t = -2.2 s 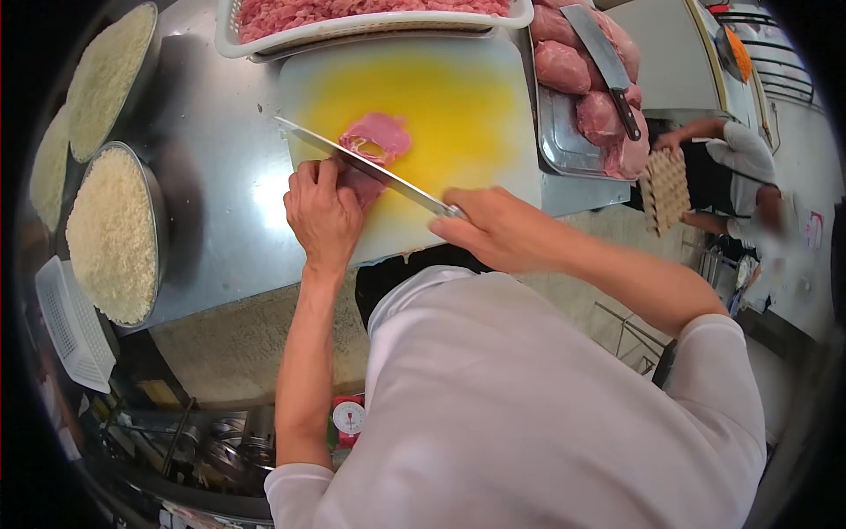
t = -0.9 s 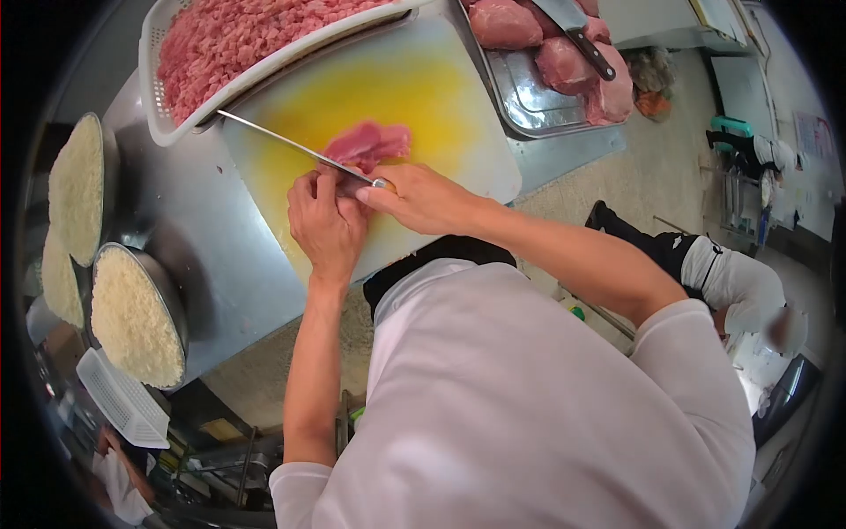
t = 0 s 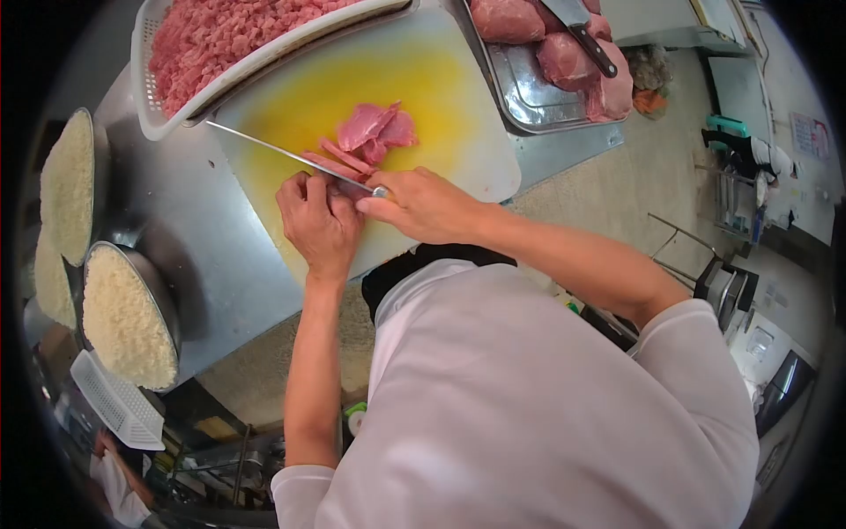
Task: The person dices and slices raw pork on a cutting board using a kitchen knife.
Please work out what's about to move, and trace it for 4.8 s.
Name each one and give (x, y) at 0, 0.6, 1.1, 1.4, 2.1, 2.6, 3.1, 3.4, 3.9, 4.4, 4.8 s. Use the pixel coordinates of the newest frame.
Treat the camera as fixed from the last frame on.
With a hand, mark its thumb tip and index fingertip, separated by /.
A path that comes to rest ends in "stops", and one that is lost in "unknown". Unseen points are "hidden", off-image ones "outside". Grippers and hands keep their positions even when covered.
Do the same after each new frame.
cleaver with wooden handle: (309, 161) (355, 194) (350, 188) (332, 189) (308, 180) (303, 186) (306, 179) (343, 213) (317, 199) (366, 205) (310, 165)
chunk of raw pork: (340, 186) (341, 183) (340, 181) (340, 185) (338, 186) (338, 183) (337, 184) (337, 183) (336, 182) (356, 170) (354, 162)
left hand: (329, 190)/(328, 177) (328, 198)/(322, 181) (325, 199)/(322, 184) (321, 204)/(316, 187) (318, 206)/(314, 189) (319, 203)/(315, 195) (315, 211)/(313, 197) (317, 208)/(312, 200) (315, 210)/(311, 200) (320, 181)/(319, 173) (323, 185)/(319, 172)
right hand: (366, 205)/(375, 191) (435, 248)/(443, 236) (411, 237)/(416, 221) (404, 235)/(412, 221) (361, 218)/(375, 208) (366, 232)/(375, 216) (360, 226)/(372, 216) (417, 272)/(422, 249) (379, 250)/(392, 238) (438, 273)/(444, 256) (367, 217)/(379, 203)

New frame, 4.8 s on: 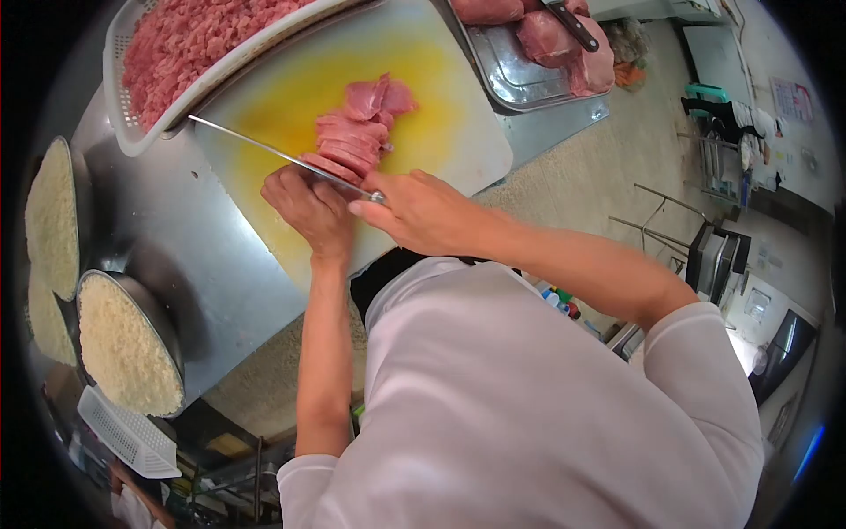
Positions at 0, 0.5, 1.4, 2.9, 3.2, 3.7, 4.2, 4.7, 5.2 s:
cleaver with wooden handle: (299, 161) (317, 163) (306, 164) (351, 207) (306, 182) (310, 179) (340, 198) (294, 171) (330, 195)
left hand: (314, 182)/(309, 169) (314, 175)/(306, 166) (311, 181)/(306, 173) (310, 192)/(304, 171) (309, 191)/(302, 171) (307, 197)/(305, 177) (305, 194)/(304, 177) (304, 190)/(304, 183) (298, 191)/(301, 181)
right hand: (364, 209)/(374, 193) (375, 213)/(389, 202) (364, 213)/(376, 198) (424, 270)/(435, 254) (374, 237)/(386, 217) (371, 232)/(387, 221) (410, 262)/(421, 240) (353, 221)/(372, 207) (405, 259)/(421, 245)

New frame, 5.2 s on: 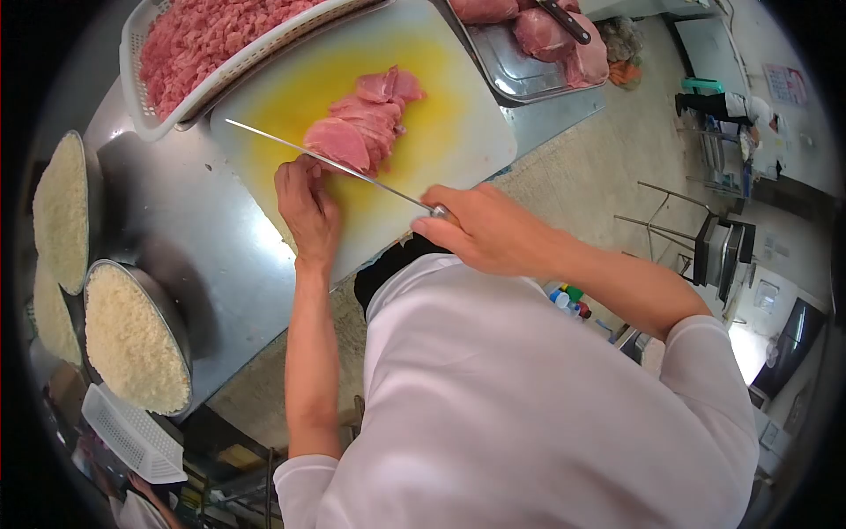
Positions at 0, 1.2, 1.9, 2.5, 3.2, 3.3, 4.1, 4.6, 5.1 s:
cleaver with wooden handle: (346, 169) (425, 104) (478, 94) (505, 96) (498, 81) (492, 82) (398, 154) (444, 102) (494, 108)
chunk of raw pork: (348, 139) (342, 138) (351, 141) (262, 118) (263, 126) stops
flat raw pork offcuts: (389, 86) (389, 86) (389, 86) (389, 86) (375, 155) (366, 159) (324, 151) (369, 146) (472, 111)
bunch of raw pork slices: hidden hidden hidden (347, 124) (351, 193) (348, 200) (357, 197) stops
left hand: (312, 176)/(316, 165) (322, 148)/(297, 135) (387, 134)/(326, 117) (279, 106)/(237, 87) (372, 160)/(350, 138) (349, 167)/(325, 149) (318, 166)/(299, 153) (376, 133)/(355, 126) (436, 113)/(429, 96)
right hand: (420, 227)/(434, 218) (474, 172)/(473, 159) (516, 151)/(499, 147) (538, 156)/(535, 170) (524, 141)/(528, 155) (519, 144)/(524, 157) (459, 200)/(449, 196) (494, 162)/(486, 155) (553, 159)/(534, 157)

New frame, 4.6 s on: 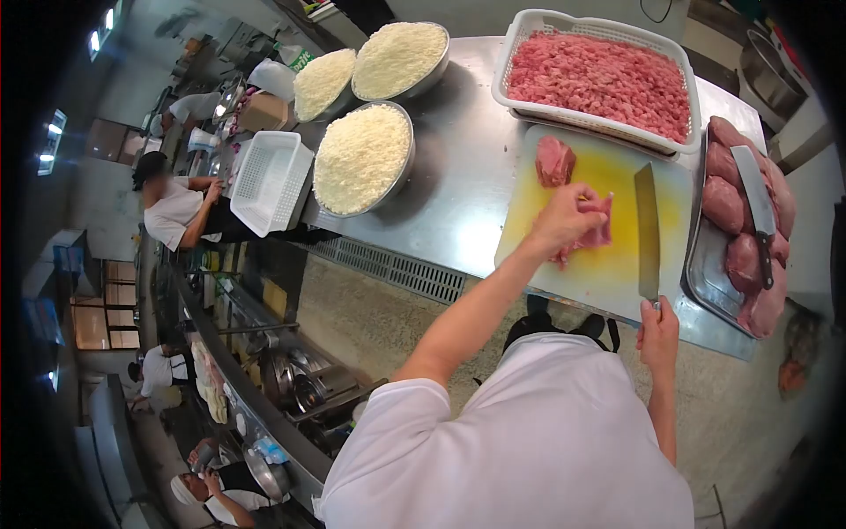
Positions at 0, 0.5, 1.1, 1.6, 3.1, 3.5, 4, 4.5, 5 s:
cleaver with wooden handle: (649, 243) (669, 267) (657, 252) (646, 232) (654, 230) (650, 244) (664, 245) (663, 263) (652, 250)
flat raw pork offcuts: (594, 216) (638, 251) (639, 251) (640, 247) (658, 278) stops
small piece of raw pork: hidden (586, 234) (586, 234) (586, 234) (594, 238) (591, 224) (637, 252) (638, 251) (631, 251)
left hand: (602, 219)/(596, 207) (640, 247)/(645, 233) (638, 249)/(645, 239) (629, 253)/(638, 242) (599, 236)/(607, 221) (600, 228)/(598, 215) (637, 248)/(638, 236) (637, 246)/(640, 236) (630, 247)/(634, 233)
right hand: (644, 303)/(644, 301) (674, 325)/(668, 323) (660, 303)/(655, 316) (648, 285)/(646, 298) (648, 279)/(642, 300) (646, 294)/(644, 309) (656, 296)/(654, 316) (660, 323)/(659, 337) (650, 301)/(647, 309)

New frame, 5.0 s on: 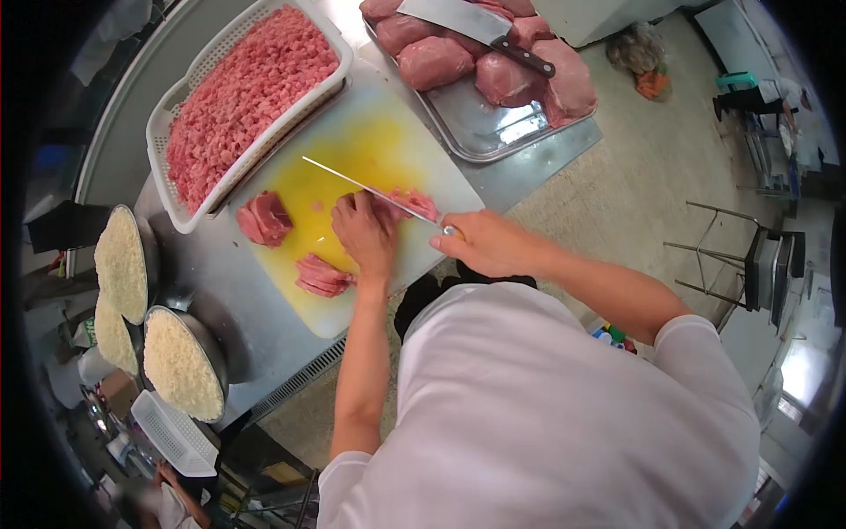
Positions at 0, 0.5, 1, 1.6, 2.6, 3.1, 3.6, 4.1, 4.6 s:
cleaver with wooden handle: (389, 200) (351, 195) (380, 218) (352, 201) (364, 210) (372, 196) (386, 190) (393, 206) (350, 182)
bunch of raw pork slices: (322, 276) (322, 276) (322, 276) (322, 276) (327, 274) (368, 211) (373, 210) (381, 209) (372, 189)
small piece of raw pork: (382, 213) (381, 207) (377, 212) (373, 217) (295, 194) stops
left hand: (381, 206)/(370, 193) (385, 214)/(382, 202) (460, 198)/(454, 182) (369, 238)/(367, 224) (319, 292)/(325, 259) (365, 213)/(349, 201) (308, 205)/(306, 188) (370, 208)/(364, 190) (370, 208)/(367, 187)
right hand: (433, 243)/(444, 242) (400, 243)/(400, 240) (403, 240)/(411, 241) (398, 248)/(395, 235) (413, 248)/(422, 245) (419, 237)/(419, 221) (433, 239)/(435, 227) (448, 260)/(461, 258) (397, 224)/(404, 204)

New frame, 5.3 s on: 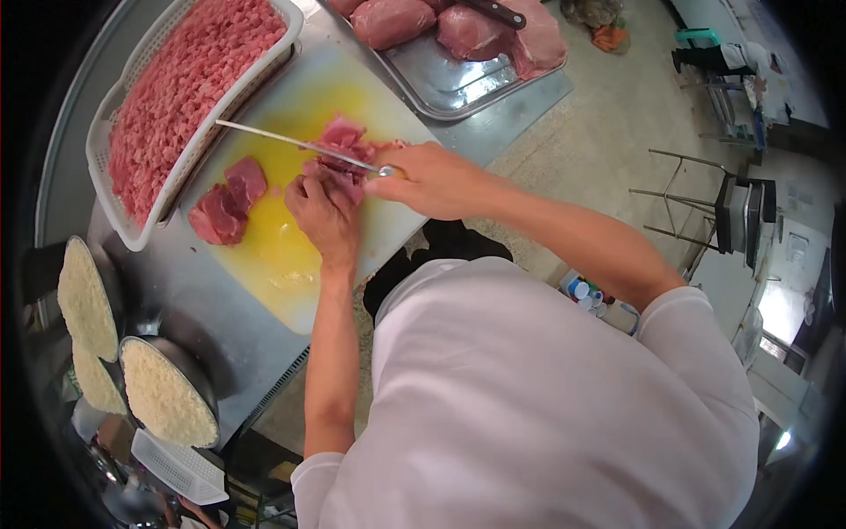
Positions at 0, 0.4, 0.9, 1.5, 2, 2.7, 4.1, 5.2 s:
cleaver with wooden handle: (315, 148) (360, 164) (349, 176) (329, 174) (315, 170) (327, 197) (334, 176) (348, 216)
bunch of raw pork slices: (340, 164) (351, 153) (352, 157) (351, 162) (349, 163) (350, 169) (390, 154) (317, 184)
left hand: (328, 183)/(319, 168) (331, 177)/(326, 162) (325, 184)/(319, 169) (326, 195)/(320, 173) (323, 198)/(317, 179) (323, 203)/(320, 194) (235, 229)/(247, 198) (317, 169)/(286, 149)
right hand: (370, 186)/(383, 178) (419, 210)/(434, 205) (406, 230)/(428, 235) (391, 221)/(407, 218) (369, 217)/(393, 213) (390, 251)/(412, 250) (396, 199)/(379, 229) (338, 289)/(338, 285)

